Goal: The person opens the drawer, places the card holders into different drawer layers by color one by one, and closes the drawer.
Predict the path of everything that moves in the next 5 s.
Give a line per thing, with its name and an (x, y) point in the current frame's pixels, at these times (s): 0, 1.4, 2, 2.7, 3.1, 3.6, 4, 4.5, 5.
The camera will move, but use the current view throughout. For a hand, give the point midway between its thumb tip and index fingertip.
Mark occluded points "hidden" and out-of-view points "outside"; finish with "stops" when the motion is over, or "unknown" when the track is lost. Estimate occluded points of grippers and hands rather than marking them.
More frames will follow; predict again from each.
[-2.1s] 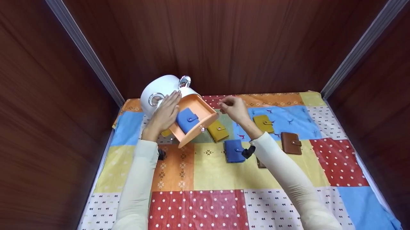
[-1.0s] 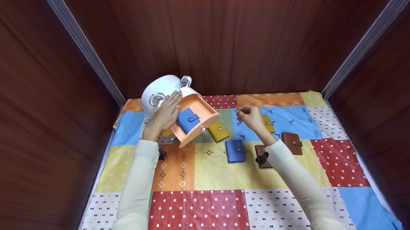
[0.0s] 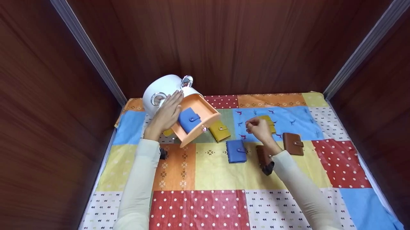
right hand: (250, 122) (251, 137) (248, 141) (245, 143) (245, 144) (245, 144) (246, 143) (247, 141) (245, 139)

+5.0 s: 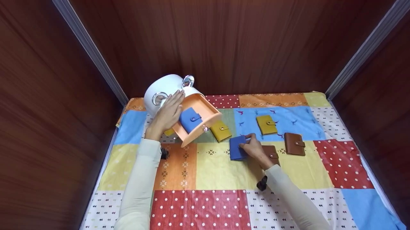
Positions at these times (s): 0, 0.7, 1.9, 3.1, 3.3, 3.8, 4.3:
blue card holder: (238, 148) (237, 147) (236, 141) (239, 129) (239, 128) (239, 122) (239, 116)
right hand: (246, 139) (245, 141) (244, 134) (248, 122) (248, 119) (248, 113) (248, 108)

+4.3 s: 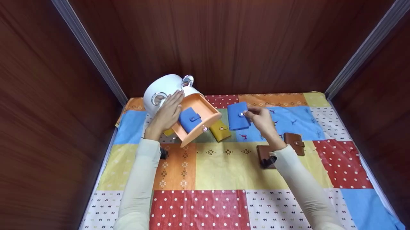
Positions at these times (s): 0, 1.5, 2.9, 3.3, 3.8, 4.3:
blue card holder: (238, 116) (228, 102) (211, 101) (208, 101) (205, 103) (203, 103)
right hand: (248, 108) (239, 94) (222, 92) (218, 94) (214, 95) (213, 95)

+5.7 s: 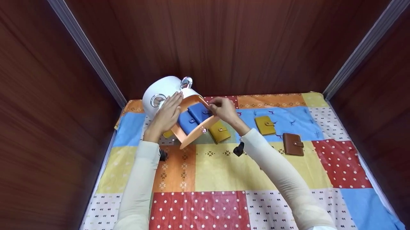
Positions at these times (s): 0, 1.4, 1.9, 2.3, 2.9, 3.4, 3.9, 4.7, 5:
orange drawer: (195, 121) (195, 121) (195, 121) (196, 121) (196, 120) (195, 119) (193, 117) (190, 113) (189, 111)
right hand: (213, 103) (216, 122) (210, 130) (208, 132) (208, 132) (205, 130) (202, 124) (195, 117) (194, 116)

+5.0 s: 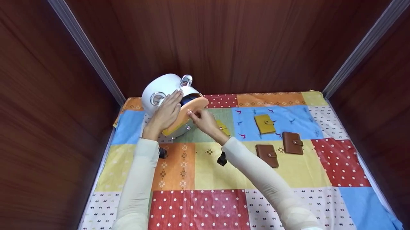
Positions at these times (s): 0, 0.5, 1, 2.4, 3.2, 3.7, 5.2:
yellow drawer: (170, 132) (170, 132) (170, 132) (170, 132) (170, 132) (183, 120) (184, 121)

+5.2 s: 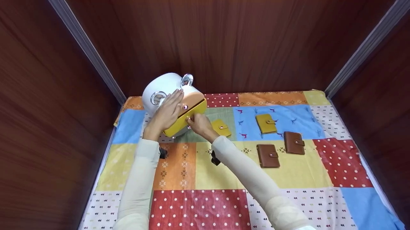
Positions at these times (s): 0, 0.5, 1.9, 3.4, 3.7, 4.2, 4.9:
yellow drawer: (184, 119) (186, 120) (190, 122) (194, 124) stops
right hand: (192, 118) (193, 120) (200, 127) (206, 134) (207, 135) stops

